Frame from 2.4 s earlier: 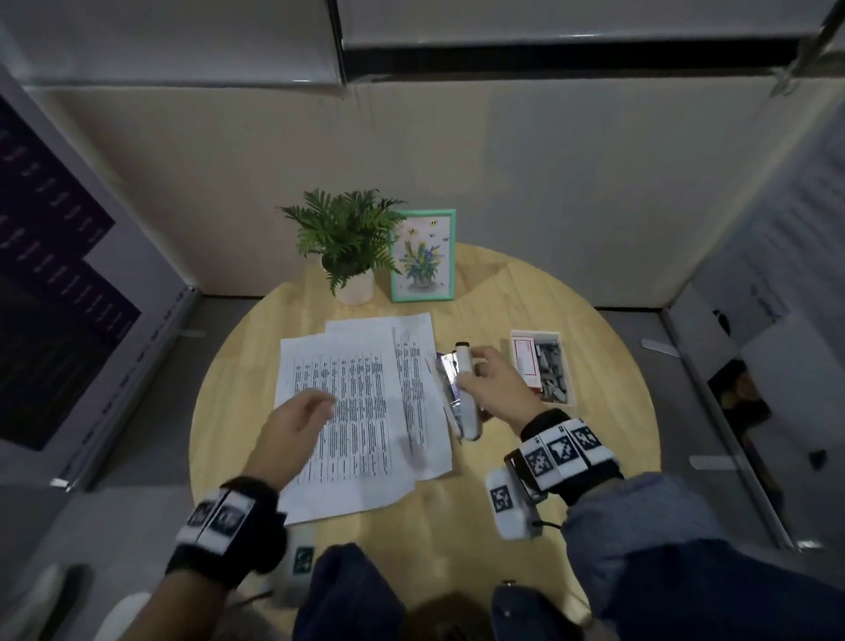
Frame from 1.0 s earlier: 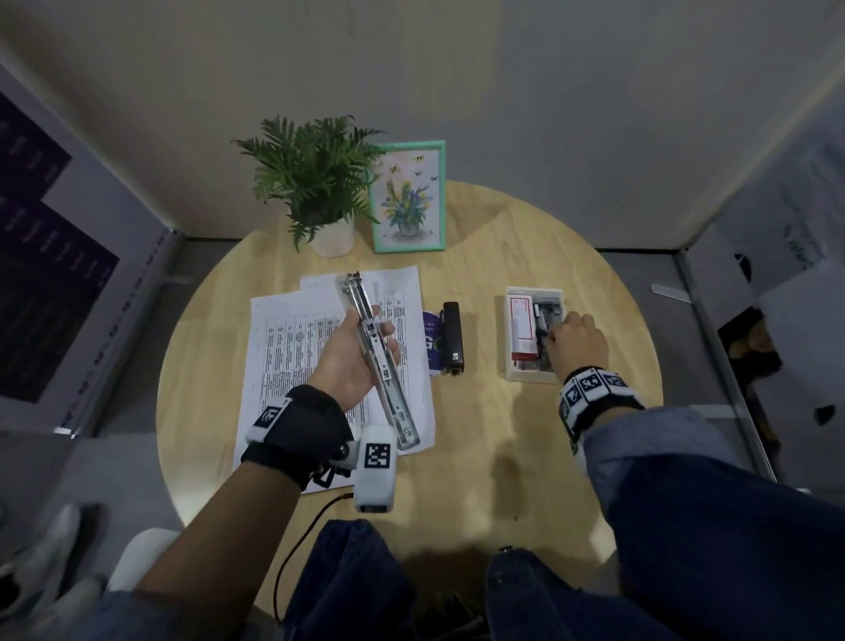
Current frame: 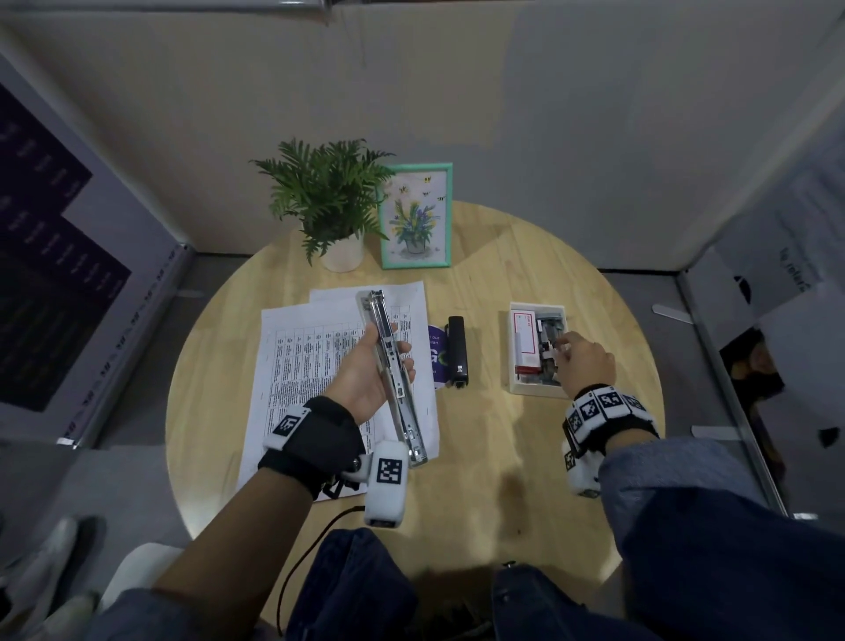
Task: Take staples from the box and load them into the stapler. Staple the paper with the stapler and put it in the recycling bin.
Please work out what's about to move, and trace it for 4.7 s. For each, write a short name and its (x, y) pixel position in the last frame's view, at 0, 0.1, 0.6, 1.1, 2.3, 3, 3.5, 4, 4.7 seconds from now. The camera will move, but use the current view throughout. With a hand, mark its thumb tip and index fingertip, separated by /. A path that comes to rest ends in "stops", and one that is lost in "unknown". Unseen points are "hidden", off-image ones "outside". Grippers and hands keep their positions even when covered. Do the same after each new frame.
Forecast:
white stapler: (395, 374) (396, 375) (405, 379) (410, 386) (375, 389) (431, 420) (442, 428) (425, 434) (432, 437)
printed paper sheets: (310, 390) (310, 390) (310, 390) (310, 390) (310, 390) (310, 390) (310, 396) (306, 318) (349, 320)
left hand: (372, 322)/(399, 331) (375, 322)/(402, 330) (400, 312)/(430, 335) (412, 318)/(446, 345) (366, 368)/(375, 360) (292, 431)/(235, 422) (253, 421)/(246, 414) (211, 366)/(208, 347) (246, 353)/(243, 337)
right hand: (559, 352)/(560, 347) (562, 354)/(557, 347) (425, 301)/(416, 301) (420, 324)/(413, 326) (407, 371)/(410, 388) (460, 366)/(428, 409) (456, 379)/(447, 407) (442, 396)/(447, 428) (438, 395)/(442, 427)

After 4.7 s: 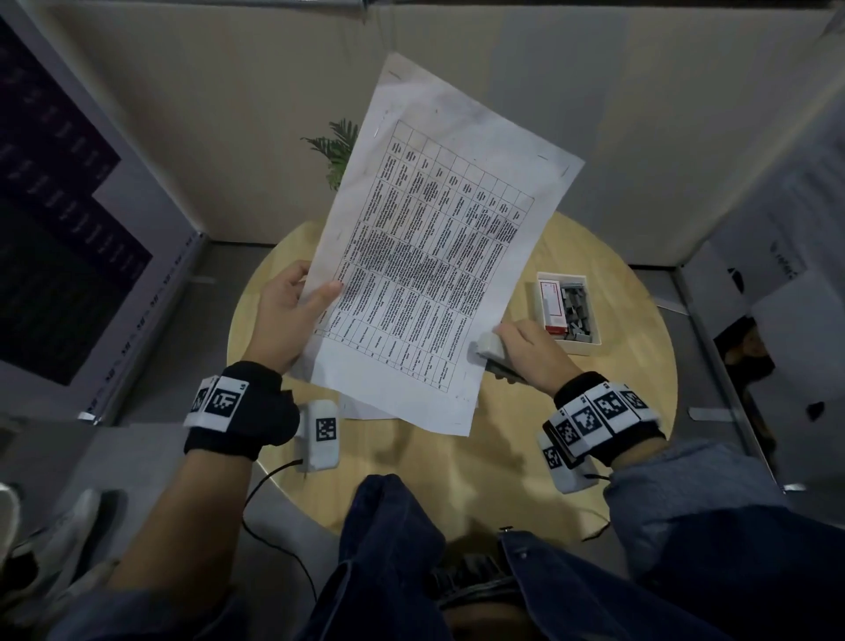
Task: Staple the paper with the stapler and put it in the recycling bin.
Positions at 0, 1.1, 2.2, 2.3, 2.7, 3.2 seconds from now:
white stapler: (496, 357) (507, 313) (517, 315) stops
printed paper sheets: (425, 258) (379, 226) (380, 232) (374, 226) (370, 191) (355, 141)
left hand: (339, 283)/(339, 267) (319, 273)/(317, 252) (360, 269)/(360, 254) (367, 259)/(371, 248) (364, 223)/(388, 213) (326, 161)/(358, 172)
right hand: (496, 328)/(496, 359) (496, 303)/(506, 313) (456, 273)/(453, 270) (425, 287)/(424, 287) (422, 280)/(407, 272) (424, 260)/(401, 240)

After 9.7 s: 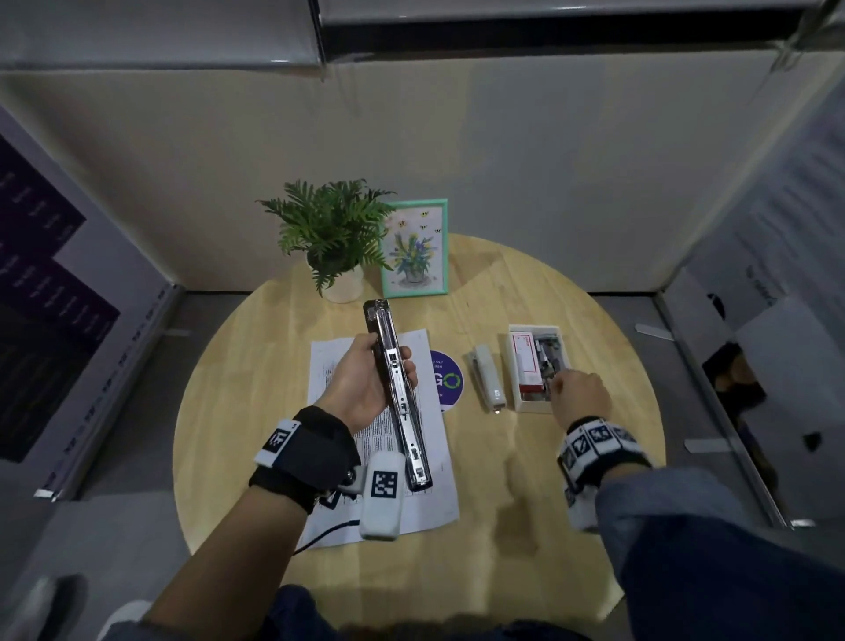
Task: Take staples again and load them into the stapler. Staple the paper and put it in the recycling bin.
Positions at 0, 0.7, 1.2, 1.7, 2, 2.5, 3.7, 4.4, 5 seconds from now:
black stapler: (397, 393) (407, 395) (423, 417) (423, 427) (425, 426) (408, 406) (473, 409) (483, 426) (489, 402)
printed paper sheets: (383, 434) (383, 434) (383, 434) (383, 434) (383, 434) (383, 434) (383, 434) (395, 409) (382, 294)
left hand: (379, 335)/(399, 344) (394, 337)/(418, 341) (417, 349)/(444, 365) (415, 350)/(450, 370) (420, 354)/(454, 366) (375, 349)/(402, 349) (345, 441)/(296, 433) (336, 420)/(338, 418) (307, 331)/(315, 324)
right hand: (563, 386)/(556, 390) (559, 383)/(557, 379) (436, 339)/(434, 332) (428, 356)/(420, 352) (429, 346)/(425, 338) (422, 386)/(428, 379) (479, 348)/(458, 393) (478, 368)/(463, 416) (489, 366)/(485, 407)

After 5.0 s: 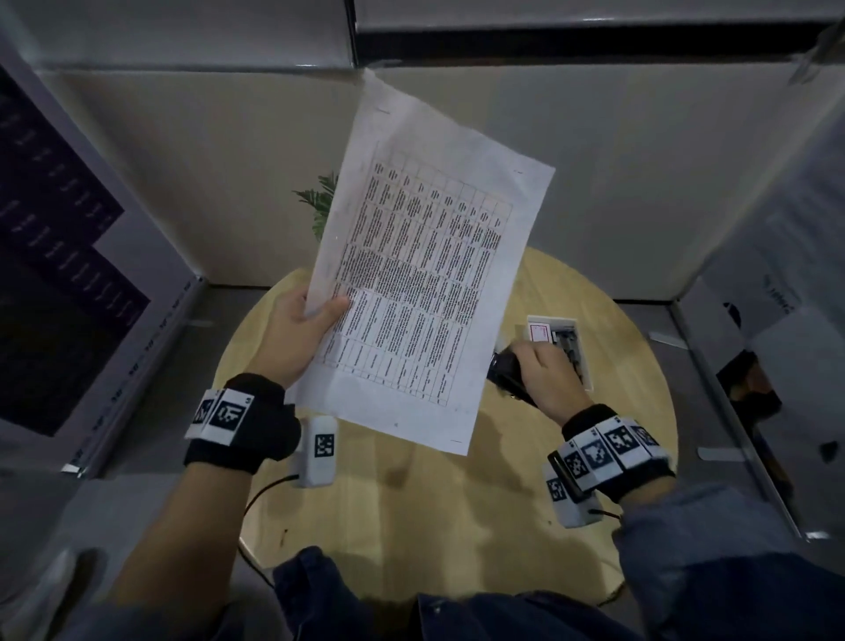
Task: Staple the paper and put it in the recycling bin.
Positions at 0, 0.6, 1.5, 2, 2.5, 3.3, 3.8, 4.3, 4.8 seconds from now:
black stapler: (510, 374) (499, 372) (498, 375) (505, 396) (472, 342) hidden hidden hidden hidden
printed paper sheets: (413, 271) (428, 270) (435, 279) (379, 285) (356, 277) (380, 281) (387, 162) (381, 137) (373, 137)
left hand: (346, 298)/(354, 291) (362, 291)/(371, 278) (372, 296)/(379, 284) (324, 315)/(328, 305) (317, 320)/(322, 310) (344, 317)/(351, 309) (410, 237)/(428, 234) (399, 216)/(433, 218) (379, 204)/(409, 220)
right hand: (511, 339)/(507, 377) (496, 340)/(504, 378) (509, 341)/(518, 377) (476, 357)/(481, 383) (471, 348)/(486, 347) (473, 318)/(469, 311) (439, 304)/(441, 284) (477, 293)/(457, 261) (472, 288)/(484, 254)

